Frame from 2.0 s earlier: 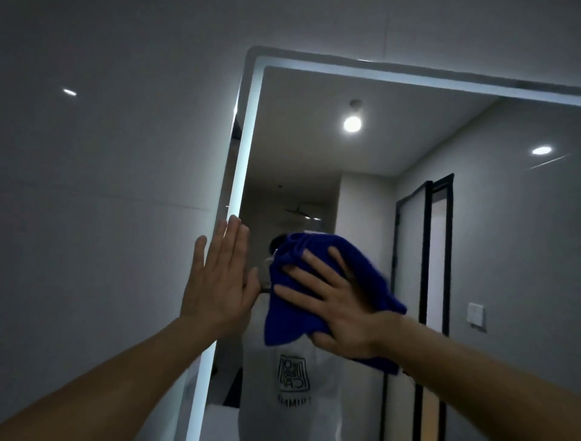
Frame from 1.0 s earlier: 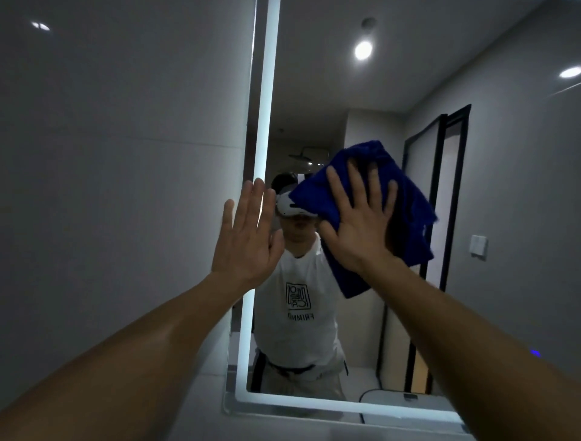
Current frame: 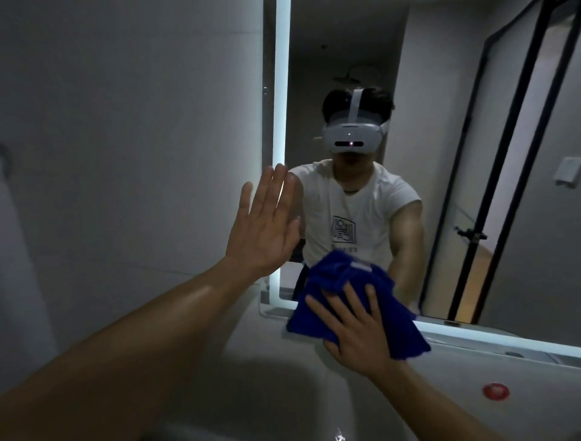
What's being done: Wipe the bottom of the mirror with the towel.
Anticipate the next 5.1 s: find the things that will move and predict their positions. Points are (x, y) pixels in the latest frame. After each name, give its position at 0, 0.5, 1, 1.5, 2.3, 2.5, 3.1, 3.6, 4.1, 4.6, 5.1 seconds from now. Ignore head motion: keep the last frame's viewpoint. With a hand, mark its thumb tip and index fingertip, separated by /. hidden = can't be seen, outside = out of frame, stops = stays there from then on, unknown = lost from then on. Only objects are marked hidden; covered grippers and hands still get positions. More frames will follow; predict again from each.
blue towel: (356, 305) (354, 260) (339, 199) (281, 306) (349, 129) (316, 151) (314, 110) (341, 20) outside outside outside
left hand: (298, 216)/(290, 173) (276, 230)/(277, 191) (224, 150)/(214, 106) (225, 145)/(211, 98) (224, 145)/(212, 100) (224, 145)/(211, 100) (221, 143)/(212, 101) (224, 146)/(215, 102) (215, 21)/outside (219, 18)/outside (222, 22)/outside
right hand: (325, 325)/(313, 289) (311, 275)/(310, 231) (295, 196)/(307, 148) (265, 330)/(248, 302) (302, 124)/(322, 66) (263, 158)/(273, 102) (267, 111)/(271, 55) (284, 9)/outside outside outside outside

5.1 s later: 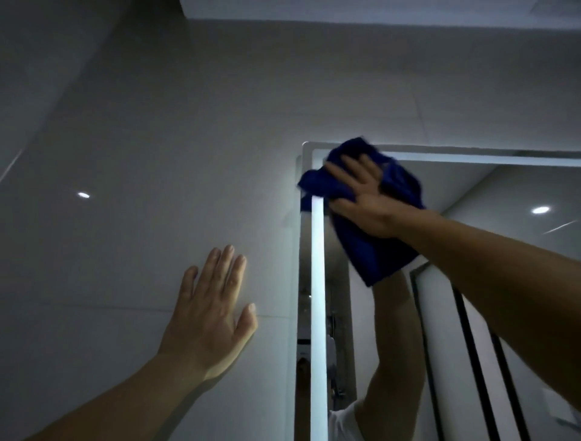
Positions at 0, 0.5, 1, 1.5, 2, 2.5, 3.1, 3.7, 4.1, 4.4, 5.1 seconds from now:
blue towel: (365, 207) (319, 169) (321, 174) (335, 311) (324, 266) (331, 333) outside outside outside outside (438, 389)
left hand: (248, 301)/(238, 260) (248, 301)/(240, 262) (248, 301)/(240, 260) (252, 299)/(239, 263) (242, 297)/(236, 257) (215, 427)/(215, 365) outside outside outside outside (274, 307)/(265, 269)
right hand: (329, 199)/(330, 160) (281, 163)/(279, 139) (278, 175)/(284, 147) (282, 323)/(273, 285) (275, 260)/(278, 225) (278, 346)/(280, 302) outside outside outside outside (364, 373)/(386, 307)

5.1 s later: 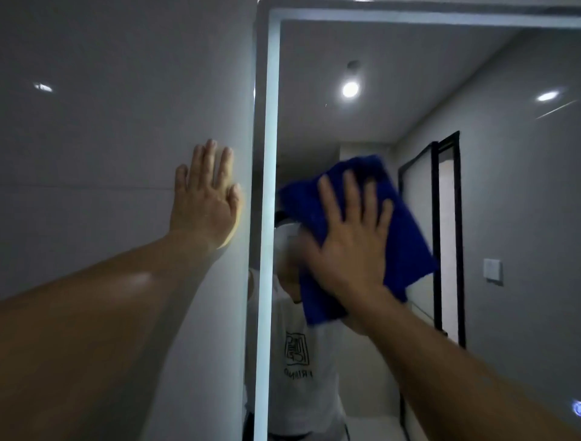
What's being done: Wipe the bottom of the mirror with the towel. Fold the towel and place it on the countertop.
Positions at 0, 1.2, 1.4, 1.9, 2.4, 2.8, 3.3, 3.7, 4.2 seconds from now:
blue towel: (359, 236) (333, 77) (362, 78) (316, 87) (379, 150) (386, 292) outside hidden hidden
left hand: (233, 182)/(224, 150) (239, 180)/(219, 166) (239, 180)/(221, 163) (239, 184)/(232, 142) (243, 179)/(230, 144) (287, 246)/(274, 213) outside outside unknown
right hand: (304, 228)/(327, 177) (287, 69)/(295, 15) (327, 69)/(332, 17) (269, 81)/(268, 31) (328, 141)/(344, 91) (341, 302)/(336, 258) outside unknown

